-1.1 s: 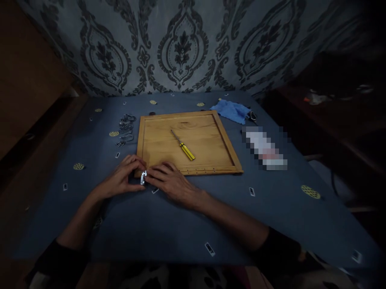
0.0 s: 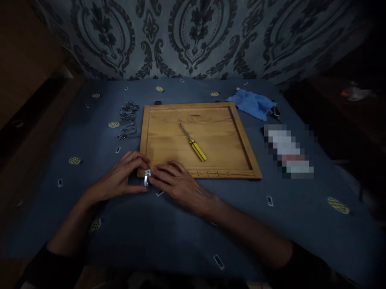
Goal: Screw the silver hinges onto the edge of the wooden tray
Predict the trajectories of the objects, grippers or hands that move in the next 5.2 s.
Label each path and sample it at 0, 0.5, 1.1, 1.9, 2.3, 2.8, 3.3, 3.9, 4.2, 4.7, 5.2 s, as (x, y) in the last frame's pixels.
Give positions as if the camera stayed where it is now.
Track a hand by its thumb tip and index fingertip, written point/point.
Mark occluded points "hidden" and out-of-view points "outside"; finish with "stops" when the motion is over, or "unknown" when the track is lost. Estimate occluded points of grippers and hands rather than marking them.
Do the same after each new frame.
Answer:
left hand: (150, 187)/(148, 172) (150, 187)/(147, 173) (110, 145)/(114, 143) (110, 141)/(122, 135) (112, 141)/(122, 134) (108, 140)/(119, 135) (119, 140)/(131, 134) (114, 141)/(126, 138) (118, 141)/(126, 135) (117, 131)/(120, 132) (119, 132)/(115, 130)

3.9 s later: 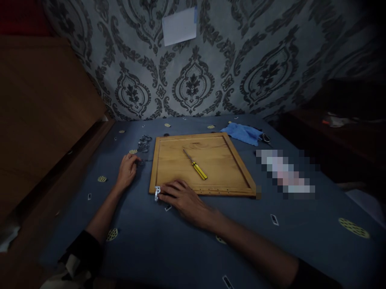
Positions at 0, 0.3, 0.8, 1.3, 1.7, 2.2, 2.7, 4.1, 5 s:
left hand: (133, 164)/(141, 162) (135, 164)/(142, 159) (136, 156)/(137, 157) (137, 156)/(134, 155) (140, 151)/(136, 153) (137, 156)/(137, 155) (136, 155)/(137, 154) (135, 155)/(136, 152) (138, 164)/(144, 167)

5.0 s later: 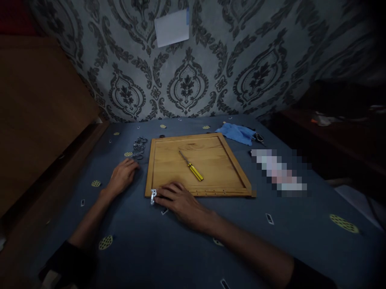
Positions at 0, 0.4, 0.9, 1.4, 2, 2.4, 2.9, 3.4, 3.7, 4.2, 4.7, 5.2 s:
left hand: (134, 167)/(139, 170) (129, 167)/(140, 162) (121, 168)/(132, 164) (128, 170)/(140, 165) (123, 176)/(136, 175) (118, 174)/(128, 171) (120, 173)/(130, 171) (127, 174)/(140, 170) (121, 171)/(132, 169) (121, 171)/(131, 170) (123, 172)/(135, 168) (121, 172)/(129, 172)

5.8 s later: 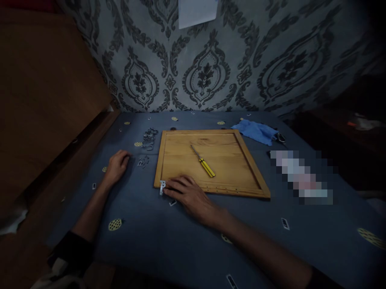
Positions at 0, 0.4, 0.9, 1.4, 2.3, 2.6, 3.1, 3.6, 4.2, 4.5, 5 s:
small dark screw: (131, 156) (131, 162) (130, 163) (130, 162) (162, 177) (163, 178) (164, 179) hidden hidden hidden hidden
left hand: (128, 157)/(133, 157) (129, 162)/(131, 163) (129, 163)/(129, 163) (130, 162)/(128, 164) (161, 175)/(160, 178) (164, 176)/(162, 180) (165, 177)/(163, 182) (168, 178)/(162, 183) (167, 178)/(163, 183) (167, 178)/(163, 182) (168, 175)/(165, 180)

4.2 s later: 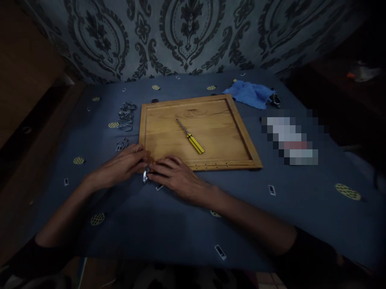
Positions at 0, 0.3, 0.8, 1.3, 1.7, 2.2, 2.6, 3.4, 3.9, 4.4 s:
left hand: (150, 163)/(146, 167) (150, 163)/(146, 167) (149, 159)/(148, 164) (146, 185)/(145, 164) (145, 184)/(143, 168) (146, 185)/(144, 164) (148, 184)/(147, 164) (148, 181)/(147, 164) (144, 180)/(146, 167) (144, 176)/(148, 165)

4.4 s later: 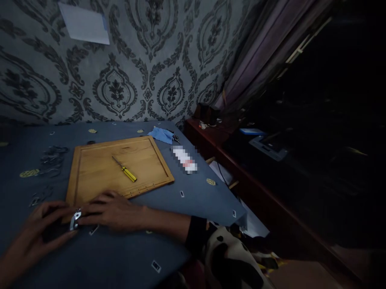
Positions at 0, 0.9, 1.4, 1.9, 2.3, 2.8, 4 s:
yellow-handled screwdriver: (125, 170) (125, 170) (123, 166) (59, 175) (58, 186) stops
left hand: (74, 220)/(80, 205) (80, 225)/(81, 207) (82, 227)/(83, 208) (82, 228)/(81, 210) (81, 226)/(81, 210) (81, 227)/(79, 214) (81, 227)/(81, 211)
right hand: (97, 216)/(80, 222) (132, 172)/(133, 160) (126, 167)/(124, 164) (39, 150)/(64, 162) (36, 176)/(54, 180) (41, 178)/(58, 181) (37, 194)/(60, 184)

